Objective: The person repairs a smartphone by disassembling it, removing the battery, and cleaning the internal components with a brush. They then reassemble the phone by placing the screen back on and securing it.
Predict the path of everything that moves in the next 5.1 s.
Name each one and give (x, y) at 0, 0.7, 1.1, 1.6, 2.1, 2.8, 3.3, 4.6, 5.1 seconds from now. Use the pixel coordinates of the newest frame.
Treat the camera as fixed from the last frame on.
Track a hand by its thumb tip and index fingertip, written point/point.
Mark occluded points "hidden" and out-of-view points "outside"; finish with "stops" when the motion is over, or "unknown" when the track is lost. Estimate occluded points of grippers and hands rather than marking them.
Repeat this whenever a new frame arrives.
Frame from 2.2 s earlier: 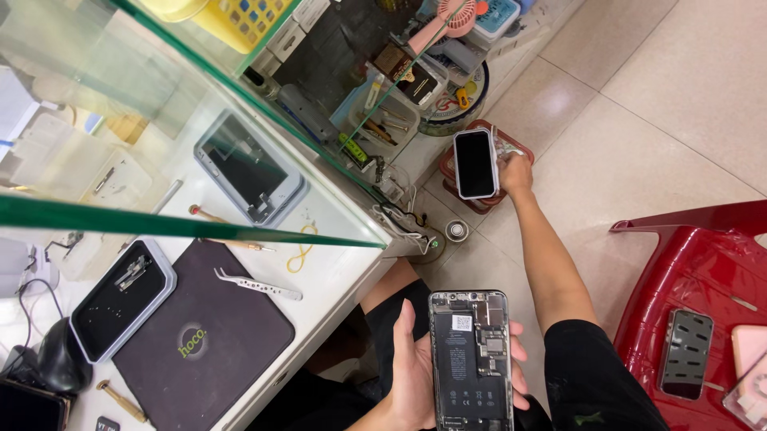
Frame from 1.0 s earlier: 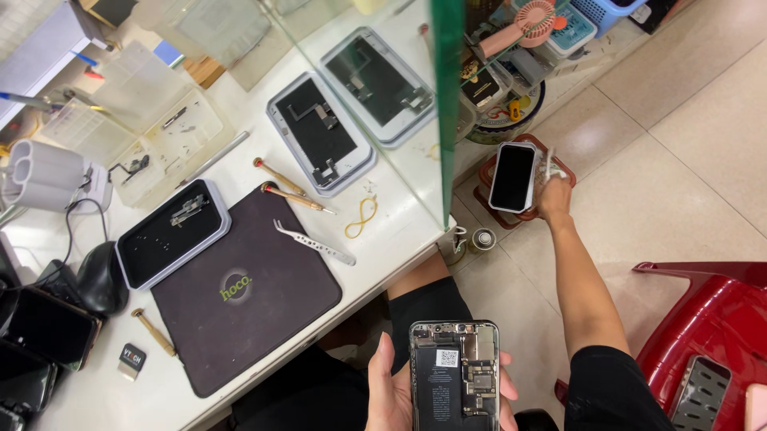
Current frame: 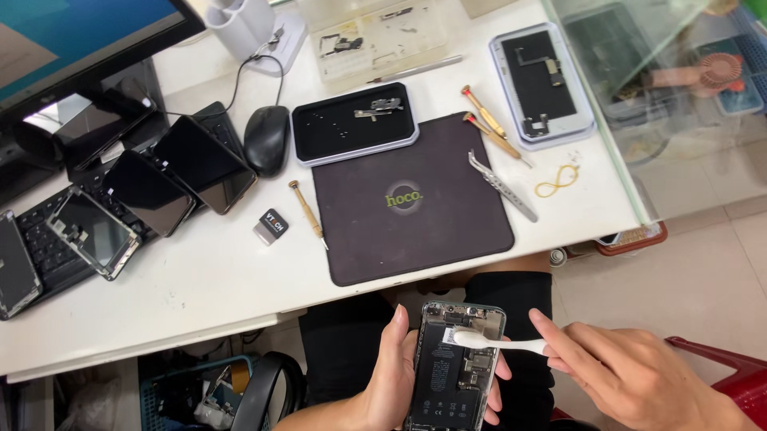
opened smartphone body: (454, 371) (430, 363) (423, 361) (417, 364) (411, 362) (403, 301) (383, 282) (367, 268) (428, 342)
white toothbrush: (521, 345) (510, 334) (505, 357) (513, 359) (547, 300) (496, 339) (509, 375) (450, 363) (469, 348)
left hand: (399, 298)/(500, 336) (373, 301)/(471, 331) (368, 302)/(466, 328) (359, 308)/(462, 332) (355, 308)/(458, 332) (347, 251)/(437, 252) (317, 242)/(409, 226) (273, 265)/(381, 212) (361, 268)/(468, 305)
right hand: (562, 362)/(546, 314) (561, 350)/(548, 304) (542, 370)/(529, 322) (557, 363)/(546, 315) (571, 339)/(559, 296) (523, 361)/(516, 319) (533, 378)/(524, 337) (494, 388)/(479, 357) (549, 359)/(514, 319)

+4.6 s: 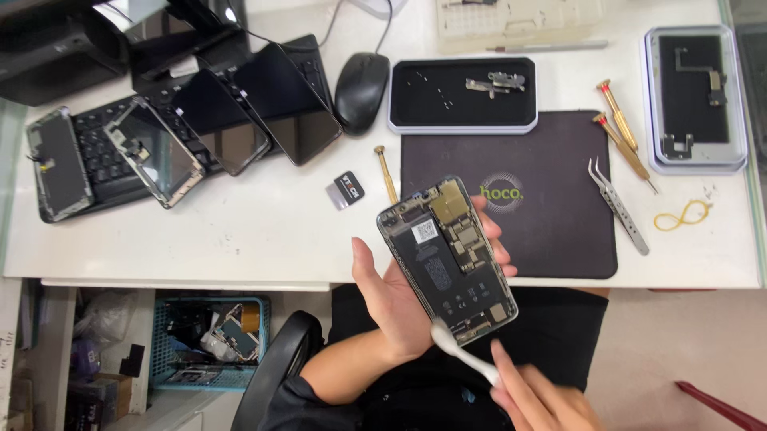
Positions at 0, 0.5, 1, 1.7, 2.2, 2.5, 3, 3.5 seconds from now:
opened smartphone body: (447, 261) (489, 353) (475, 371) (472, 385) (471, 361) (472, 314) (450, 280) (438, 290)
white toothbrush: (477, 363) (519, 362) (576, 336) (562, 333) (522, 326) (482, 346) (491, 388) (603, 404)
left hand: (343, 234)/(472, 200) (430, 255)/(537, 322) (424, 272)/(525, 358) (425, 285)/(521, 369) (416, 268)/(523, 329) (387, 237)/(519, 268) (367, 217)/(496, 232) (357, 220)/(487, 241)
right hand: (519, 399)/(512, 366) (607, 396)/(582, 347) (634, 375)/(615, 327) (612, 397)/(610, 359) (584, 382)/(582, 345) (533, 396)/(542, 365) (551, 416)/(552, 394) (650, 402)/(648, 390)

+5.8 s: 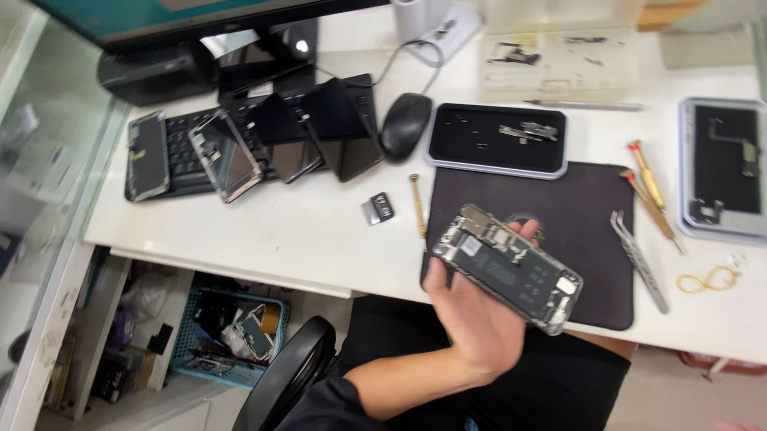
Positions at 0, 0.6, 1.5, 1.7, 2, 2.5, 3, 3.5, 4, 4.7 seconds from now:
opened smartphone body: (508, 269) (545, 244) (529, 251) (528, 248) (476, 242) (539, 262) (519, 282) stops
phone screen assembly with flex cables: (225, 156) (225, 156) (219, 172) (270, 190) (519, 212) (627, 226) (541, 219) (541, 200) (538, 205) (545, 209)
left hand: (432, 252)/(501, 218) (414, 283)/(448, 260) (209, 189)/(223, 201) (274, 243)/(285, 257) (521, 268)/(526, 276) (512, 296)/(523, 206) (512, 214)/(523, 200) (504, 211)/(515, 189) (502, 218)/(502, 201) (507, 229)/(500, 214)
right hand: (676, 370)/(732, 354) (553, 279)/(562, 199) (549, 280)/(563, 221) (542, 278)/(549, 227) (559, 254)/(545, 228) (699, 247)/(684, 213) (584, 220)/(567, 197) (533, 242)/(530, 221) (528, 254)/(521, 237) (527, 276)/(520, 255)

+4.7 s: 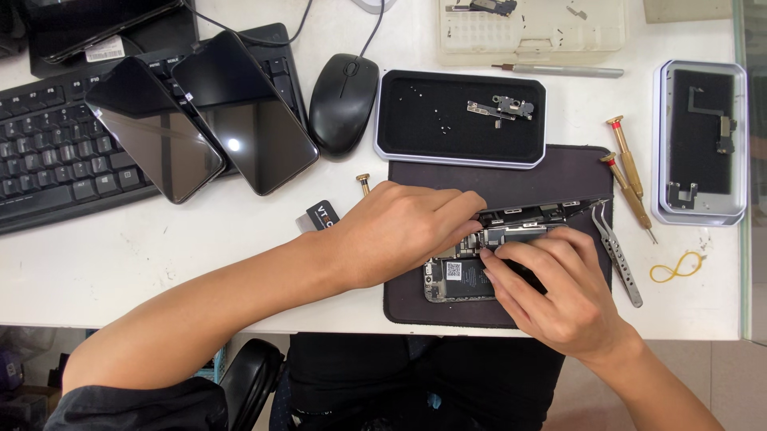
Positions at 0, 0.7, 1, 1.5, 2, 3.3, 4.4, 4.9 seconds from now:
phone screen assembly with flex cables: (521, 208) (522, 230) (522, 228) (523, 232) (524, 233) (525, 230) stops
left hand: (474, 232)/(467, 213) (447, 244)/(463, 229) (450, 243)/(465, 228) (447, 246)/(465, 229) (455, 241)/(467, 229) (456, 241)/(470, 225) (450, 244)/(472, 225) (448, 241)/(474, 217)
right hand: (491, 275)/(485, 256) (496, 265)/(493, 248) (494, 265)/(490, 248) (491, 265)/(485, 250) (490, 268)/(489, 253) (490, 264)/(488, 244) (492, 266)/(488, 246) (495, 260)/(492, 242)

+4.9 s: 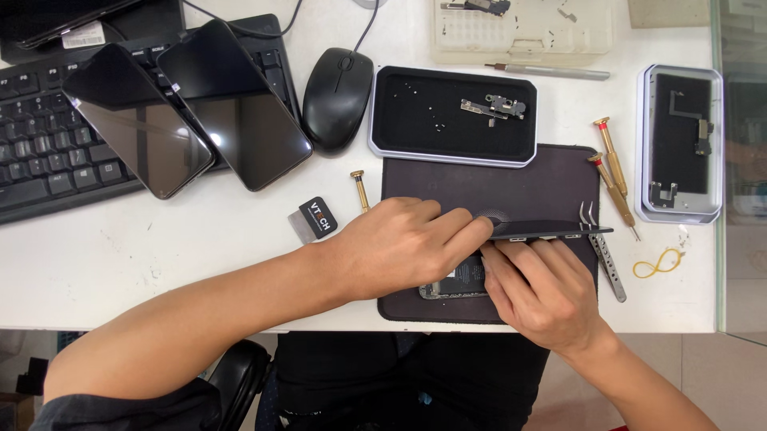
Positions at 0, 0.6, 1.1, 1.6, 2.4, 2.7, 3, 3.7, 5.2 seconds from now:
right hand: (491, 262)/(489, 244) (491, 260)/(488, 245) (486, 259)/(476, 243) (480, 261)/(469, 244) (475, 262)/(466, 247) (475, 268)/(468, 246) (476, 267)/(469, 248) (480, 262)/(471, 244) (622, 261)/(617, 248)

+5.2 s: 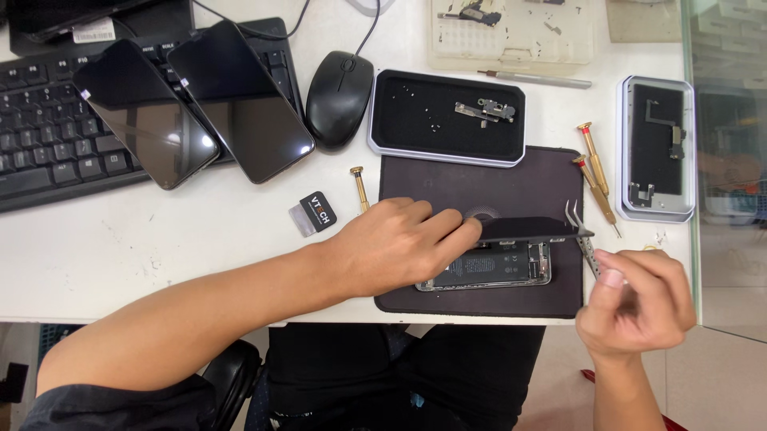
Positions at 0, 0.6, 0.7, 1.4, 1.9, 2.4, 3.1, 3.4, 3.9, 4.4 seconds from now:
opened smartphone body: (485, 265) (493, 289) (493, 291) hidden hidden hidden hidden hidden hidden hidden
phone screen assembly with flex cables: (503, 229) (498, 255) (498, 258) (478, 262) (469, 273) (472, 264) stops
left hand: (439, 236)/(461, 223) (451, 294)/(466, 231) (453, 291)/(469, 232) (455, 303)/(472, 221) (463, 320)/(481, 251) (457, 293)/(465, 250) (465, 303)/(470, 243) (465, 300)/(467, 244) (462, 293)/(465, 247) (457, 286)/(462, 244)
right hand: (607, 259)/(603, 247) (514, 295)/(536, 228) (503, 299)/(516, 227) (482, 297)/(465, 219) (490, 302)/(474, 207) (488, 301)/(469, 208) stops

